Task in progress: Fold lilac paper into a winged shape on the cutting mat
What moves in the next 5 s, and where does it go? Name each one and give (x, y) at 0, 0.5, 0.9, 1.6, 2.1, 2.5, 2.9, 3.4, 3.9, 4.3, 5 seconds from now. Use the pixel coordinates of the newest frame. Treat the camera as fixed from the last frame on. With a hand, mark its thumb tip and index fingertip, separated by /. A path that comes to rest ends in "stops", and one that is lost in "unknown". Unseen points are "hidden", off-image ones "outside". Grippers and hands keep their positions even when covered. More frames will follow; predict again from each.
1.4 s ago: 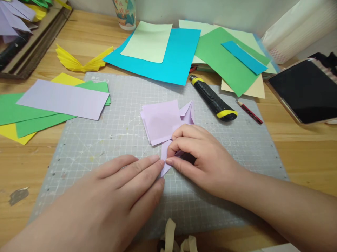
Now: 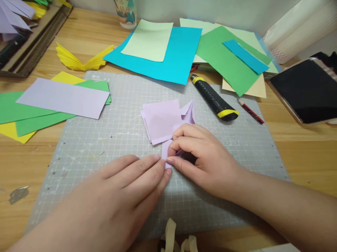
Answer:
folded lilac paper: (167, 132) (168, 133) (168, 131) (168, 128) (169, 127) (168, 127) (169, 128) (169, 125) (174, 128) (170, 127) (168, 127)
left hand: (143, 201)/(169, 177) (143, 199)/(169, 177) (140, 198)/(169, 177) (157, 190)/(172, 175) (148, 192)/(173, 172) (147, 189)/(174, 173) (161, 184)/(170, 178) (162, 186)/(167, 178) (186, 187)/(183, 174) (174, 183)/(177, 176) (175, 184)/(181, 173)
right hand: (171, 156)/(172, 160) (171, 156)/(173, 161) (177, 149)/(173, 150) (183, 148)/(177, 145) (190, 180)/(174, 161) (195, 166)/(178, 156) (195, 165)/(185, 157) (191, 168)/(181, 154) (200, 152)/(185, 147) (202, 128)/(181, 112) (204, 130)/(177, 118)

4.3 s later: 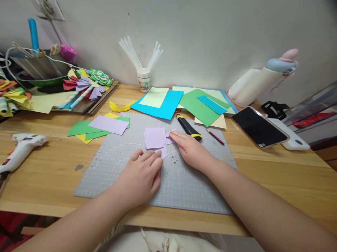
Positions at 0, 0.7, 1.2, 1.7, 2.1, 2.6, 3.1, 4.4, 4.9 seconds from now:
folded lilac paper: (158, 141) (158, 141) (158, 142) (156, 136) (154, 132) (165, 146) (167, 152) (157, 128) (157, 128)
left hand: (157, 170)/(160, 169) (157, 173)/(163, 168) (147, 136)/(144, 133) (149, 127)/(147, 128) (151, 128)/(148, 132) (154, 147)/(157, 139) (150, 146)/(160, 146) (156, 132)/(153, 139) (155, 131)/(153, 139)
right hand: (180, 143)/(167, 134) (182, 146)/(165, 137) (183, 146)/(166, 136) (179, 137)/(176, 127) (171, 141)/(164, 143) (171, 141)/(165, 140) (173, 142)/(166, 138) (156, 138)/(155, 147) (156, 140)/(156, 149)

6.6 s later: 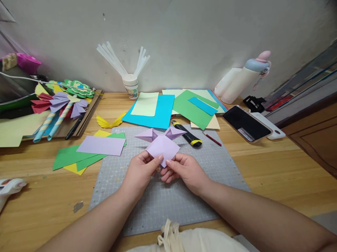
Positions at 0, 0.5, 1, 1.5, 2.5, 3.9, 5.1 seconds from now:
folded lilac paper: (162, 145) (166, 146) (159, 142) (131, 130) (170, 152) (140, 133) (152, 141)
black-handled scissors: hidden hidden hidden hidden (156, 113) (167, 180) (167, 182)
large blue paper sheet: (155, 113) (155, 113) (155, 113) (155, 113) (144, 98) (150, 119) (150, 119)
left hand: (166, 156)/(162, 158) (163, 158)/(158, 160) (157, 149)/(153, 154) (136, 140)/(136, 144) (160, 160)/(161, 164) (141, 141)/(140, 143) (152, 150)/(151, 154)
right hand: (165, 161)/(164, 166) (166, 162)/(166, 166) (163, 160)/(166, 166) (186, 133)/(184, 129) (154, 107)/(153, 103) (166, 186)/(164, 190) (165, 186)/(168, 192)

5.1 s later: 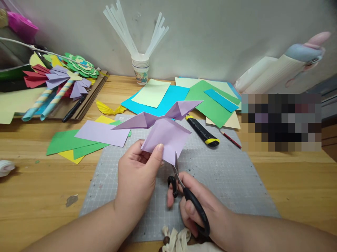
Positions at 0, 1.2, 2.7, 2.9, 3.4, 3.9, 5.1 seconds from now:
folded lilac paper: (164, 133) (161, 130) (168, 139) (169, 141) (172, 148) (173, 152) (176, 154)
black-handled scissors: (182, 188) (177, 182) (181, 178) (179, 179) (181, 180) (183, 179) (185, 177)
left hand: (164, 144)/(161, 149) (163, 141)/(158, 146) (172, 148)/(166, 154) (166, 143)/(163, 144) (169, 145)/(163, 150) (174, 148)/(168, 153) (175, 151)/(171, 155)
right hand: (182, 198)/(180, 198) (176, 190)/(177, 194) (180, 184)/(180, 190) (173, 187)/(179, 191) (173, 188)/(178, 190) (173, 185)/(175, 185) (182, 181)/(175, 185)

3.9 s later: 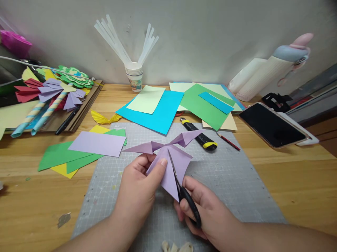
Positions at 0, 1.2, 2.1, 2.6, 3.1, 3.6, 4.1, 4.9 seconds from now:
folded lilac paper: (170, 160) (172, 163) (171, 163) (148, 145) (149, 143) (161, 152) (175, 170) (171, 162)
black-handled scissors: (181, 189) (183, 187) (182, 186) (185, 191) (218, 142) (203, 130) stops
left hand: (169, 157)/(165, 161) (171, 160)/(167, 164) (172, 160)/(170, 160) (152, 143)/(148, 145) (155, 142)/(148, 145) (166, 151)/(161, 151) (182, 171)/(174, 171) (165, 162)/(161, 150)
right hand: (170, 198)/(173, 196) (179, 193)/(174, 195) (175, 192)/(174, 195) (188, 201)/(187, 194) (225, 147)/(224, 137) (205, 130)/(203, 127) (187, 170)/(179, 147) (192, 153)/(189, 138)

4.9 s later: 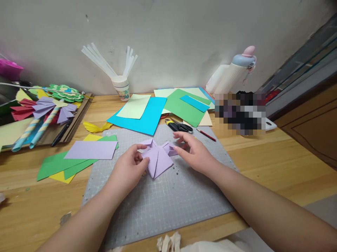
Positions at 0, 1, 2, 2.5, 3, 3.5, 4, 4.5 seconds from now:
folded lilac paper: (157, 157) (157, 157) (152, 161) (154, 166) (160, 176) (161, 171) stops
left hand: (152, 158)/(149, 149) (147, 162)/(151, 159) (137, 151)/(142, 146) (151, 155)/(149, 152) (145, 166)/(146, 157) (152, 184)/(156, 184) (147, 189)/(159, 185) (145, 190)/(160, 184)
right hand: (174, 148)/(172, 135) (174, 161)/(172, 152) (167, 162)/(162, 166) (172, 158)/(168, 168) (172, 166)/(167, 171) (171, 170)/(163, 172) (174, 172)/(165, 166) (175, 174)/(169, 174)

